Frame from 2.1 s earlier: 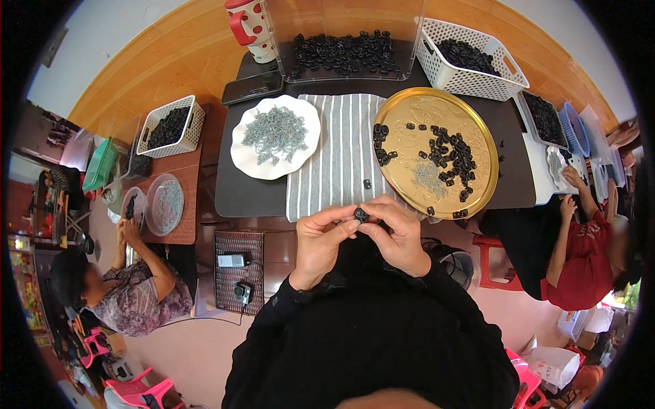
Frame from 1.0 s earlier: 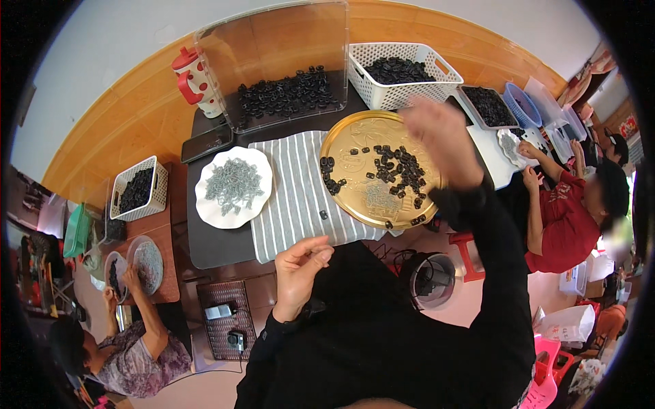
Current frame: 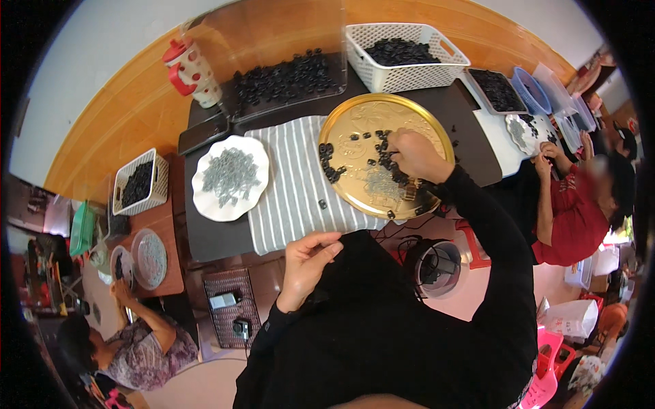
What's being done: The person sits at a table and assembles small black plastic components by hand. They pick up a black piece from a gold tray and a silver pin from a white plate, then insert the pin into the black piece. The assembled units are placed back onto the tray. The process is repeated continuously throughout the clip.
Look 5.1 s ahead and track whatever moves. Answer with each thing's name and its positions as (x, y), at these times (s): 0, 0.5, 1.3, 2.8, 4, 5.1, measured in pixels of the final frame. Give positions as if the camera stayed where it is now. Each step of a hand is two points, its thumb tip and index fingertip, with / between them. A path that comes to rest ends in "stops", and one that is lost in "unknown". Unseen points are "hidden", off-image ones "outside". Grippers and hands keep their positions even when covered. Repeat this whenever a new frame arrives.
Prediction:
small black plastic insert: (322, 203) (322, 203) (322, 203) (343, 219) (296, 240) (313, 232)
black oval plastic frame: (391, 153) (344, 242) hidden (299, 216) (303, 223) (312, 232)
left hand: (337, 247)/(339, 235) (342, 248)/(345, 233) (314, 214)/(312, 203) (338, 223)/(342, 216) (298, 245)/(291, 224) (311, 243)/(308, 226)
right hand: (396, 157)/(396, 149) (351, 244)/(350, 239) (380, 211)/(380, 204) (350, 215)/(350, 213) (311, 221)/(310, 217) (317, 227)/(314, 226)

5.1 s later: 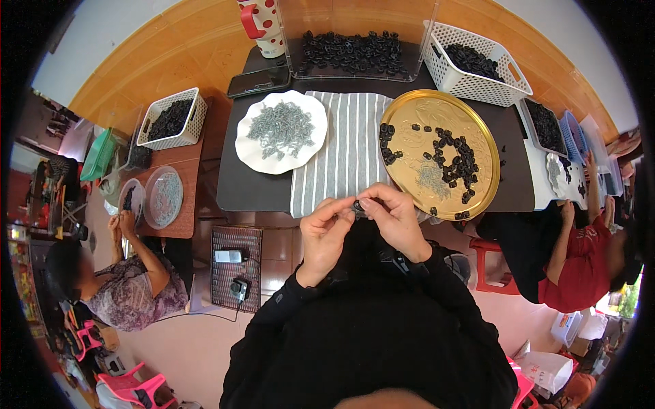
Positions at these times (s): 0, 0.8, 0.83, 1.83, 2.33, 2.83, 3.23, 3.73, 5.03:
small black plastic insert: (357, 207) (359, 201) (359, 201) (367, 210) (372, 218) (495, 41) hidden hidden hidden
black oval plastic frame: (358, 206) (360, 201) (360, 201) (367, 210) (373, 218) (496, 41) hidden hidden hidden
left hand: (352, 217)/(355, 199) (352, 209)/(353, 192) (352, 209)/(353, 191) (363, 219)/(363, 202) (369, 224)/(369, 209) (361, 216)/(363, 199) (411, 401)/(436, 392) (374, 249)/(386, 240) (406, 179)/(409, 175)
right hand: (363, 202)/(359, 201) (361, 210)/(360, 196) (360, 212)/(361, 195) (370, 218)/(369, 200) (377, 220)/(378, 207) (487, 95)/(481, 82) (451, 161)/(448, 155) (429, 154)/(433, 150) (447, 200)/(447, 200)

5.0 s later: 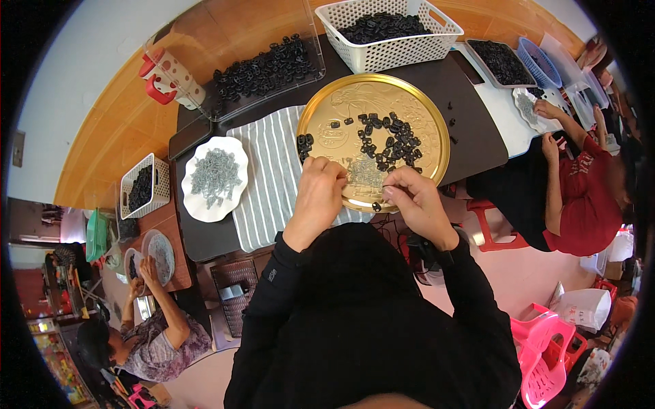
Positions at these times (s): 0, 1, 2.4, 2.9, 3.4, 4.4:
small black plastic piece: (385, 187) (358, 194) (360, 199) (352, 198) (348, 201) (349, 208)
left hand: (341, 182)/(342, 177) (342, 198)/(337, 187) (344, 194)/(346, 180) (341, 204)/(343, 199) (338, 207)/(342, 202) (342, 212)/(344, 209)
right hand: (388, 190)/(387, 190) (362, 199)/(357, 192) (364, 198)/(364, 198) (356, 199)/(352, 192) (355, 202)/(352, 190) (357, 209)/(355, 208)

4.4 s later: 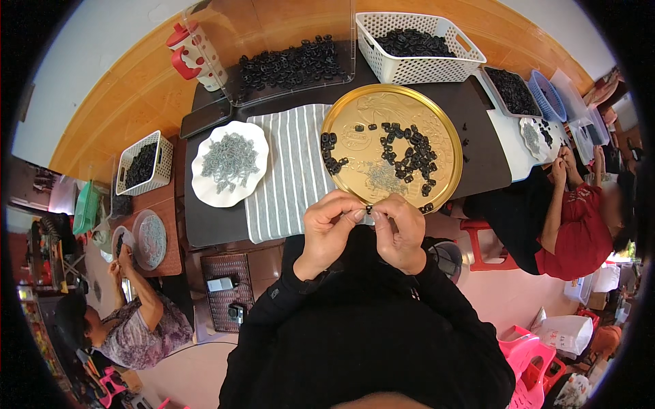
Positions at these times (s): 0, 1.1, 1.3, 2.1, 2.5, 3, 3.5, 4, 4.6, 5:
small black plastic piece: (368, 209) (369, 208) (370, 209) (368, 207) (375, 197) (372, 204) (380, 190) (366, 199) (356, 205) (356, 204)
left hand: (361, 212)/(363, 209) (361, 213)/(365, 207) (363, 214)/(366, 207) (363, 213)/(367, 205) (367, 204)/(371, 187) (367, 204)/(368, 203) (370, 202)/(370, 183) (359, 200)/(363, 198) (350, 206)/(357, 204) (350, 206)/(354, 199)
right hand: (376, 211)/(378, 209) (375, 210)/(379, 209) (375, 211)/(379, 209) (376, 208)/(376, 206) (380, 201)/(382, 191) (380, 203)/(379, 199) (383, 195)/(385, 186) (378, 193)/(376, 187) (363, 201)/(359, 197) (364, 200)/(358, 195)

